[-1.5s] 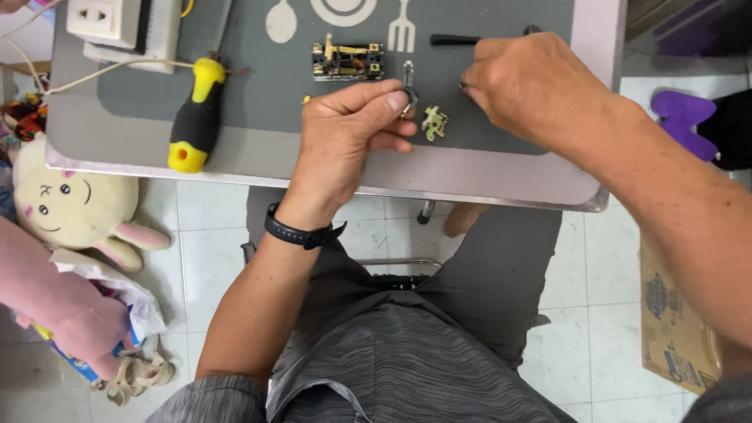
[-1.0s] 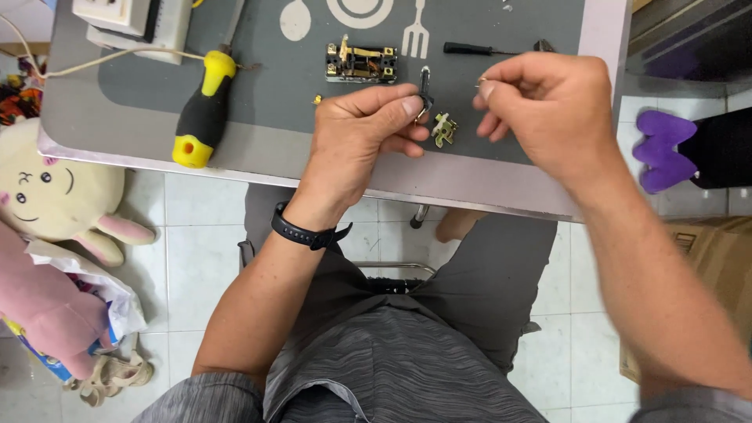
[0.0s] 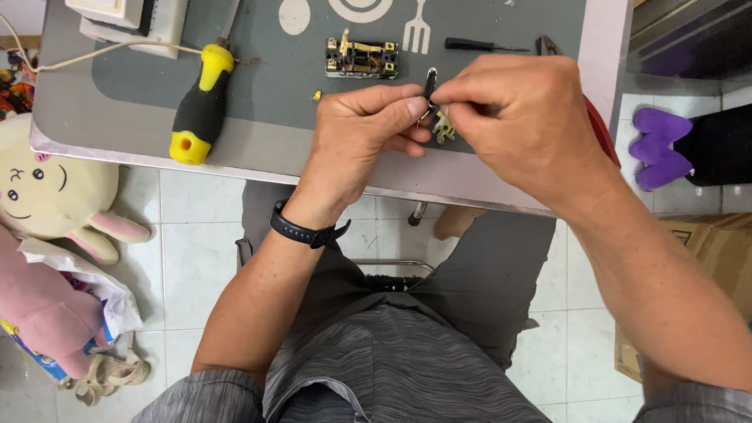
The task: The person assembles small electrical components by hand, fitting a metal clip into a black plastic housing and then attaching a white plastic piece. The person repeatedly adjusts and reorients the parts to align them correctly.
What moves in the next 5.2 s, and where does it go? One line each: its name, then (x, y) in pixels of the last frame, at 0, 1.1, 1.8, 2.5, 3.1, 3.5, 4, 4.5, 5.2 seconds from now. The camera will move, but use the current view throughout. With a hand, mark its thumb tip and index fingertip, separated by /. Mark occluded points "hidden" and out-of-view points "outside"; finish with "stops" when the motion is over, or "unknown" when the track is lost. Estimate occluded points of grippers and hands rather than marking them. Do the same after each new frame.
black plastic lever housing: (429, 92) (428, 94) (425, 93) (420, 88) (420, 88) (444, 107) (469, 108) (480, 106) (487, 107)
U-shaped metal wire clip: (432, 105) (429, 111) (426, 109) (422, 102) (422, 101) (443, 116) (458, 124) (470, 117) (473, 116)
small brass link strip: (423, 115) (422, 118) (415, 117) (412, 111) (413, 112) (427, 128) (441, 129) (461, 117) (468, 111)
left hand: (422, 105)/(426, 95) (416, 110)/(421, 96) (416, 106)/(418, 96) (409, 99)/(413, 88) (412, 101)/(414, 89) (431, 111)/(434, 103) (450, 114)/(452, 104) (455, 111)/(467, 101) (462, 121)/(462, 112)
right hand: (463, 94)/(434, 101) (432, 105)/(435, 97) (437, 114)/(428, 117) (441, 122)/(432, 100) (451, 127)/(450, 92) (451, 94)/(453, 115) (462, 112)/(471, 137) (478, 105)/(488, 134) (486, 108)/(482, 125)

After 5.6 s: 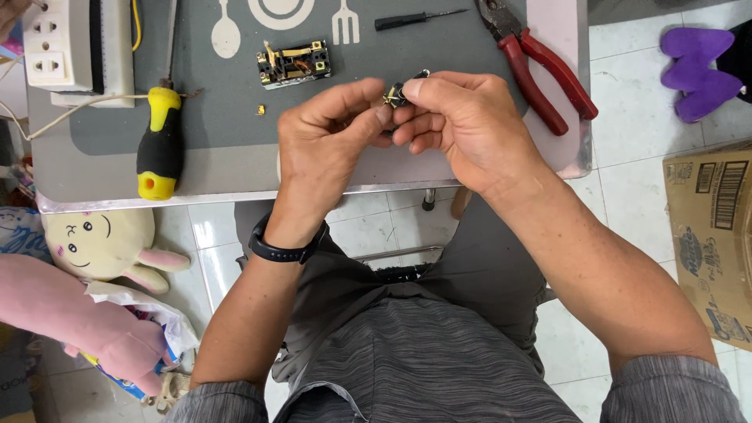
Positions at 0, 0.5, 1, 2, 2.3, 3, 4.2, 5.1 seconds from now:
black plastic lever housing: (405, 89) (404, 90) (406, 87) (417, 85) (423, 87) (419, 91) (411, 102) (406, 109)
U-shaped metal wire clip: (395, 100) (394, 101) (395, 101) (398, 102) (402, 106) (400, 106) (396, 114) (394, 119)
small brass link strip: (389, 95) (389, 97) (390, 93) (395, 94) (399, 97) (397, 97) (391, 110) (390, 115)
left hand: (384, 110)/(381, 86) (386, 115)/(382, 96) (382, 108)/(381, 91) (381, 106)/(385, 88) (392, 111)/(393, 84) (398, 117)/(401, 86) (398, 122)/(404, 120) (390, 122)/(375, 140)
right hand: (403, 89)/(400, 105) (403, 89)/(398, 100) (404, 92)/(395, 93) (409, 99)/(406, 87) (412, 102)/(410, 91) (410, 105)/(407, 92) (406, 116)/(398, 84) (412, 110)/(395, 87)

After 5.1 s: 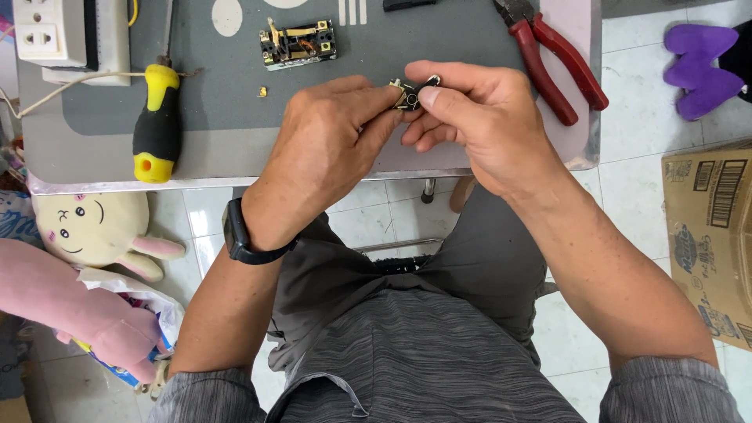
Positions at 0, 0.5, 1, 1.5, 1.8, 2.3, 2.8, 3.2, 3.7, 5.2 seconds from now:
black plastic lever housing: (416, 94) (414, 97) (417, 98) (430, 92) (438, 89) (474, 71) (489, 74) (492, 74) (492, 71) (479, 70)
U-shaped metal wire clip: (404, 103) (403, 103) (403, 105) (416, 99) (425, 93) (462, 76) (477, 78) (480, 79) (481, 77) (467, 74)
small brass link strip: (401, 99) (401, 98) (402, 98) (412, 96) (419, 92) (458, 71) (473, 74) (474, 76) (476, 73) (463, 71)
metal bracket with white plastic piece: (397, 87) (397, 87) (397, 87) (397, 87) (397, 87) (397, 87) (404, 94) (415, 89) (435, 73) hidden
left hand: (400, 106)/(384, 124) (390, 106)/(398, 108) (392, 112)/(399, 95) (391, 101)/(408, 85) (397, 94)/(416, 78) (371, 101)/(369, 72) (385, 100)/(377, 110) (386, 88)/(381, 102) (421, 78)/(418, 54) (375, 75)/(384, 76)
right hand: (423, 94)/(405, 71) (421, 95)/(403, 86) (424, 91)/(406, 84) (440, 86)/(420, 79) (451, 83)/(429, 73) (487, 72)/(468, 57) (506, 74)/(484, 60) (511, 73)/(487, 59) (509, 71)/(487, 56) (498, 67)/(476, 53)

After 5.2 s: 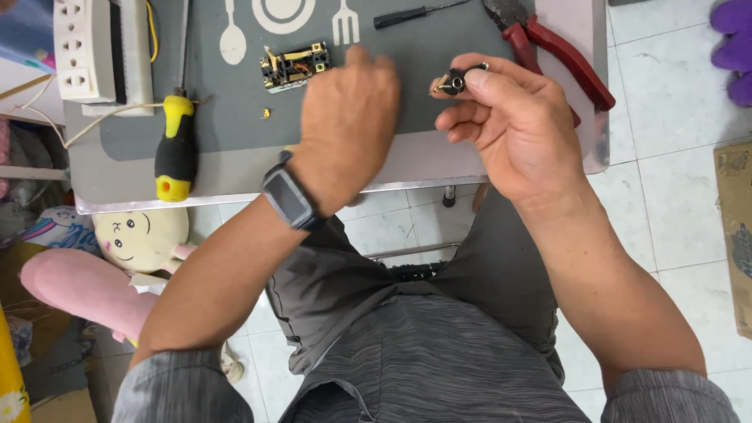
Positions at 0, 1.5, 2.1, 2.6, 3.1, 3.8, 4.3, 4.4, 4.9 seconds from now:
black plastic lever housing: (457, 81) (455, 77) (452, 81) (446, 83) (440, 85) (458, 77) (486, 69) (484, 71) (474, 68)
U-shaped metal wire clip: (445, 86) (442, 82) (439, 87) (435, 89) (429, 89) (429, 92) (438, 91) (437, 89) (454, 87)
left hand: (368, 90)/(377, 89) (380, 102)/(382, 77) (425, 98)/(432, 70) (423, 88)/(430, 83) (417, 87)/(426, 88) (421, 96)/(427, 98) (425, 88)/(441, 94) (420, 88)/(437, 93) (448, 84)/(451, 91)
right hand: (474, 78)/(454, 65) (471, 74)/(450, 61) (467, 78)/(445, 66) (460, 81)/(441, 68) (451, 86)/(435, 80) (472, 77)/(456, 68) (500, 71)/(483, 57) (499, 73)/(482, 59) (492, 67)/(473, 66)

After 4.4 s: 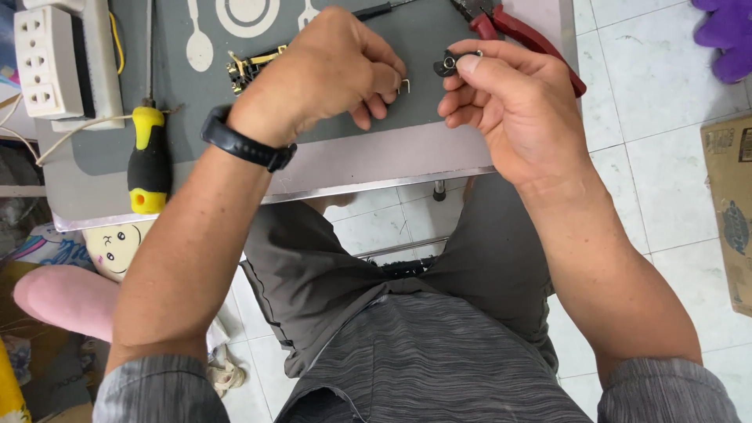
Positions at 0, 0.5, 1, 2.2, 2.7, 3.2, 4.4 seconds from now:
black plastic lever housing: (450, 63) (439, 61) (429, 58) (421, 58) (410, 81) (418, 66) (445, 63)
U-shaped metal wire clip: (405, 85) (420, 82) (417, 64) hidden hidden hidden (404, 92)
small brass link strip: hidden hidden hidden (398, 78) (384, 87) hidden (392, 140)
left hand: (388, 85)/(406, 89) (413, 80)/(418, 87) (408, 71)/(417, 70) (389, 60)/(396, 67) (378, 67)/(379, 80) (389, 78)/(392, 64) (386, 149)/(385, 135)
right hand: (464, 65)/(447, 52) (456, 60)/(439, 59) (443, 59)/(433, 47) (435, 62)/(422, 47) (423, 81)/(405, 69) (432, 65)/(417, 51) (461, 61)/(444, 50)

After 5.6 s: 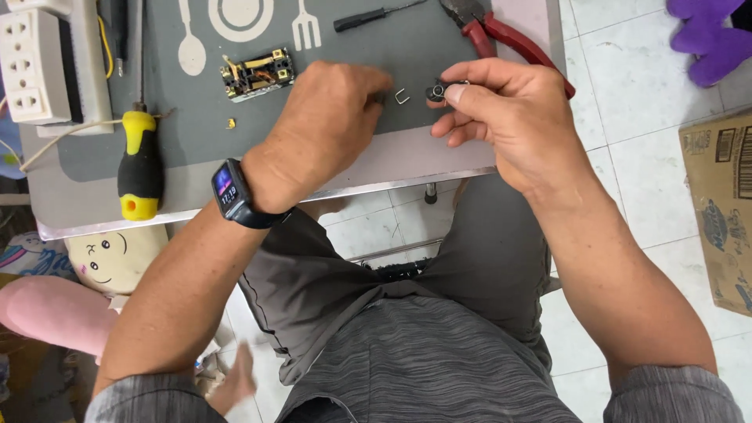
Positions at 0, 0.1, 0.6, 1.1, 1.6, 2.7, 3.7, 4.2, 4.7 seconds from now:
black plastic lever housing: (439, 90) (440, 90) (441, 87) (436, 89) (429, 90) (435, 133) (442, 95) (453, 89) (450, 90)
U-shaped metal wire clip: (402, 96) (402, 96) (407, 97) (409, 91) (408, 93) (421, 133) (428, 101) (443, 95) (439, 97)
left hand: (361, 105)/(371, 108) (363, 101)/(357, 103) (382, 90)/(393, 106) (411, 96)/(406, 105) (407, 98)/(406, 109) (412, 145)/(420, 130) (342, 104)/(351, 93) (352, 107)/(357, 123) (404, 105)/(413, 107)
right hand: (447, 92)/(442, 81) (449, 89)/(442, 80) (451, 88)/(444, 73) (450, 90)/(437, 74) (444, 92)/(431, 76) (444, 132)/(433, 119) (445, 93)/(443, 59) (456, 84)/(459, 48) (451, 87)/(455, 51)

